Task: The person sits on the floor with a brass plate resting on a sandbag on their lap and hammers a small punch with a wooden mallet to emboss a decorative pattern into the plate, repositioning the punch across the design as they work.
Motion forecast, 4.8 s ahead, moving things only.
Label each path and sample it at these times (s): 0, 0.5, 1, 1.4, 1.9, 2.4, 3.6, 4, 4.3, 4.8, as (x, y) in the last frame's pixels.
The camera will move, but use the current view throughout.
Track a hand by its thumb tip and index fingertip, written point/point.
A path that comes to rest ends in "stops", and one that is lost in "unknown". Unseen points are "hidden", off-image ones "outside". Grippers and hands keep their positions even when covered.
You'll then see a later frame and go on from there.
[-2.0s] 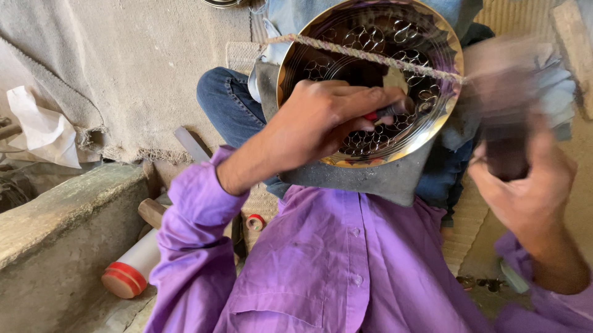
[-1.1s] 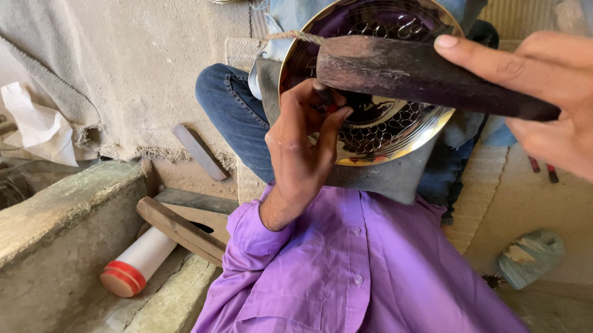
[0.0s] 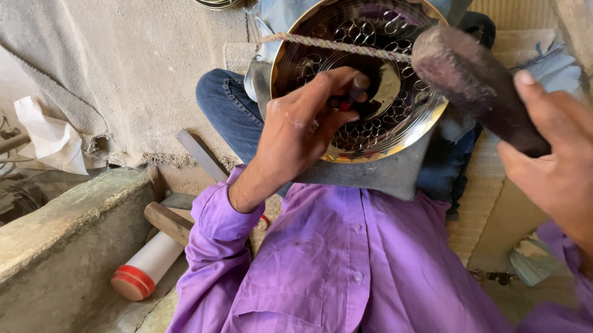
dark wooden mallet: (477, 88) (476, 85) (440, 150) (432, 162) (527, 163) (444, 96) (463, 154) (449, 164) (467, 149) (531, 168)
metal punch with red band: (350, 98) (361, 99) (386, 132) (383, 142) (380, 118) (359, 96) (380, 132) (377, 143) (368, 97) (369, 108)
left hand: (354, 114)/(352, 73) (360, 115)/(366, 74) (364, 146)/(411, 119) (356, 155)/(410, 137) (354, 131)/(400, 100) (346, 110)/(358, 74) (360, 150)/(404, 120) (352, 156)/(403, 133) (351, 122)/(379, 77) (352, 129)/(380, 86)
right hand: (511, 133)/(529, 77) (481, 145)/(502, 81) (442, 186)/(472, 152) (428, 193)/(459, 169) (459, 175)/(553, 147) (476, 139)/(496, 73) (426, 191)/(468, 151) (425, 198)/(457, 170) (433, 186)/(479, 147) (477, 174)/(550, 140)

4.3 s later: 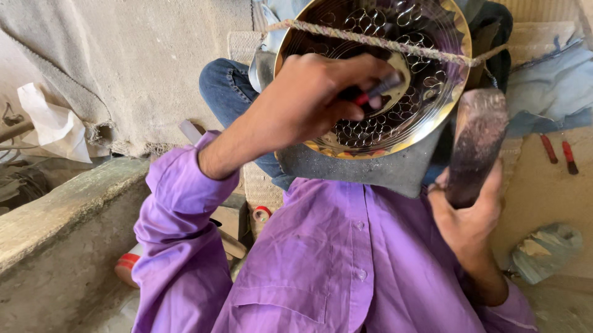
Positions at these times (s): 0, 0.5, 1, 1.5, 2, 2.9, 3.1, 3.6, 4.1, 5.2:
dark wooden mallet: (475, 146) (540, 167) (466, 83) (399, 74) (450, 55) (493, 120) (485, 125) (468, 112) (511, 70) (476, 165)
metal punch with red band: (375, 91) (377, 102) (358, 83) (315, 109) (338, 89) (384, 119) (373, 98) (375, 99) (354, 84) (290, 34)
left hand: (358, 116)/(388, 70) (359, 123)/(389, 79) (341, 104)/(355, 59) (326, 109)/(302, 81) (344, 109)/(333, 74) (363, 138)/(403, 104) (356, 125)/(385, 74) (361, 117)/(385, 76) (345, 110)/(347, 67) (298, 33)/(281, 37)
right hand: (438, 183)/(487, 145) (484, 172)/(562, 139) (493, 145)/(507, 73) (500, 103)/(452, 47) (511, 113)/(482, 29) (461, 179)/(496, 127) (455, 182)/(511, 123) (476, 160)/(519, 106) (488, 128)/(503, 57) (492, 176)/(484, 142)

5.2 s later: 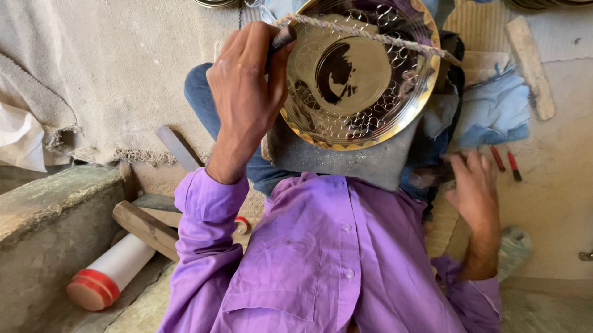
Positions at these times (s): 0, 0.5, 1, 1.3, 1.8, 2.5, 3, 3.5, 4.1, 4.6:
dark wooden mallet: (440, 173) (468, 171) (468, 171) (468, 171) (468, 171) (592, 141) outside (511, 6) (548, 80) (535, 151)
metal punch with red band: (280, 41) (289, 66) (278, 72) (283, 79) (329, 105) (373, 90) (381, 89) (393, 91) (431, 110) (438, 143)
left hand: (287, 41)/(272, 43) (290, 77)/(280, 77) (286, 74)/(268, 84) (283, 89)/(271, 90) (315, 113)/(325, 91) (390, 108)/(371, 76) (391, 108)/(374, 70) (400, 114)/(390, 69) (419, 128)/(449, 84) (413, 154)/(464, 135)
right hand: (453, 185)/(445, 154) (424, 26)/outside (443, 36)/(456, 3) (461, 30)/outside (485, 108)/(491, 97) (542, 156)/(582, 115) (551, 113)/(570, 104) (558, 95)/(543, 15) (532, 159)/(564, 94) (509, 176)/(560, 152)

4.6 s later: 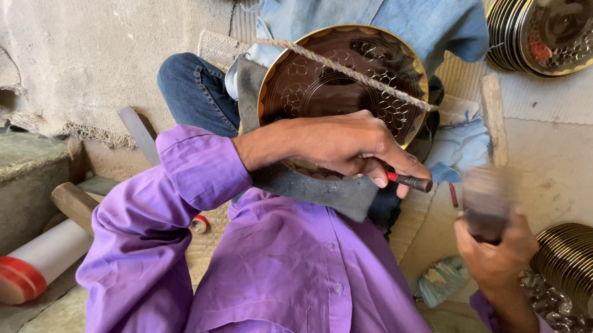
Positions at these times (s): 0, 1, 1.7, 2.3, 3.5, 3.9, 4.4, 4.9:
dark wooden mallet: (486, 203) (459, 128) (483, 99) (462, 195) (451, 111) (468, 130) (444, 200) (500, 222)
metal punch with red band: (406, 180) (388, 133) (378, 125) (404, 176) (374, 120) (385, 134) (395, 183) (398, 161)
left hand: (382, 186)/(430, 177) (374, 150)/(400, 107) (375, 146)/(384, 98) (373, 175)/(429, 167) (365, 141)/(375, 96) (378, 151)/(396, 107) (371, 188)/(420, 179) (368, 168)/(419, 150)
right hand: (460, 214)/(505, 201) (487, 177)/(513, 121) (495, 172)/(505, 103) (445, 220)/(484, 202) (475, 167)/(498, 91) (474, 187)/(504, 117) (430, 220)/(474, 212) (455, 214)/(533, 207)

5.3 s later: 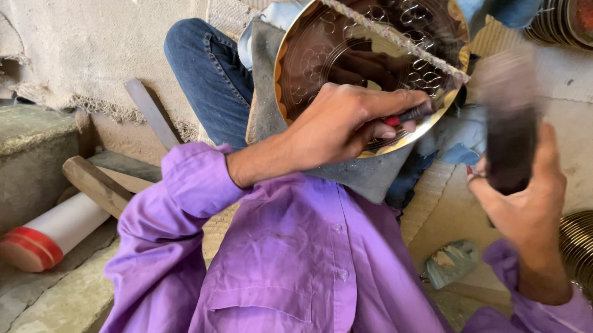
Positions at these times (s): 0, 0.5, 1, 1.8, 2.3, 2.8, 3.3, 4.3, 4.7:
dark wooden mallet: (510, 125) (468, 108) (499, 173) (513, 145) (443, 86) (483, 124) (525, 158) (452, 70) (530, 156)
metal punch with red band: (407, 115) (388, 106) (413, 153) (405, 128) (364, 93) (403, 120) (406, 132) (357, 90) (395, 112)
left hand: (393, 132)/(428, 90) (382, 126)/(400, 77) (390, 166)/(440, 144) (385, 145)/(426, 110) (358, 113)/(365, 70) (393, 139)/(425, 100) (381, 145)/(430, 120) (360, 117)/(354, 76) (378, 135)/(408, 95)
right hand: (476, 173)/(536, 118) (493, 162)/(505, 97) (442, 199)/(496, 177) (458, 179)/(532, 126) (481, 136)/(479, 50) (468, 165)/(514, 118) (462, 181)/(502, 161) (495, 124)/(493, 46) (472, 174)/(534, 142)

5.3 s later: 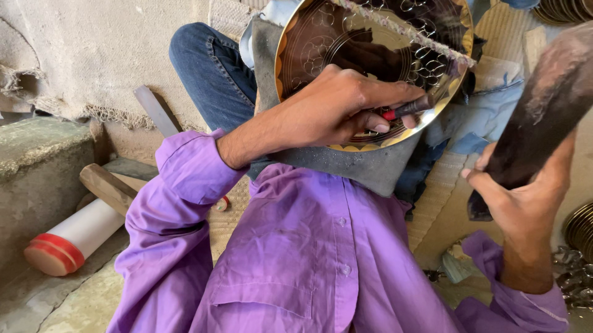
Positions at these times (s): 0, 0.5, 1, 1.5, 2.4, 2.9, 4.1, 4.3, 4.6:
dark wooden mallet: (537, 120) (520, 138) (508, 164) (504, 231) (487, 237) (490, 178) (519, 172) (485, 117) (492, 84)
metal punch with red band: (405, 109) (397, 85) (405, 117) (404, 125) (397, 156) (403, 135) (401, 112) (397, 113) (367, 81)
left hand: (389, 132)/(419, 87) (389, 105)/(412, 63) (382, 135)/(427, 100) (381, 146)/(432, 112) (370, 156)/(425, 167) (383, 147)/(427, 131) (373, 123)/(424, 93) (374, 123)/(422, 95) (357, 98)/(370, 60)
right hand: (471, 164)/(538, 110) (444, 170)/(517, 133) (433, 197)/(495, 181) (460, 210)/(555, 226) (430, 201)/(505, 233) (429, 185)/(476, 168) (471, 163)/(523, 131) (461, 159)/(503, 128) (472, 142)/(489, 79)

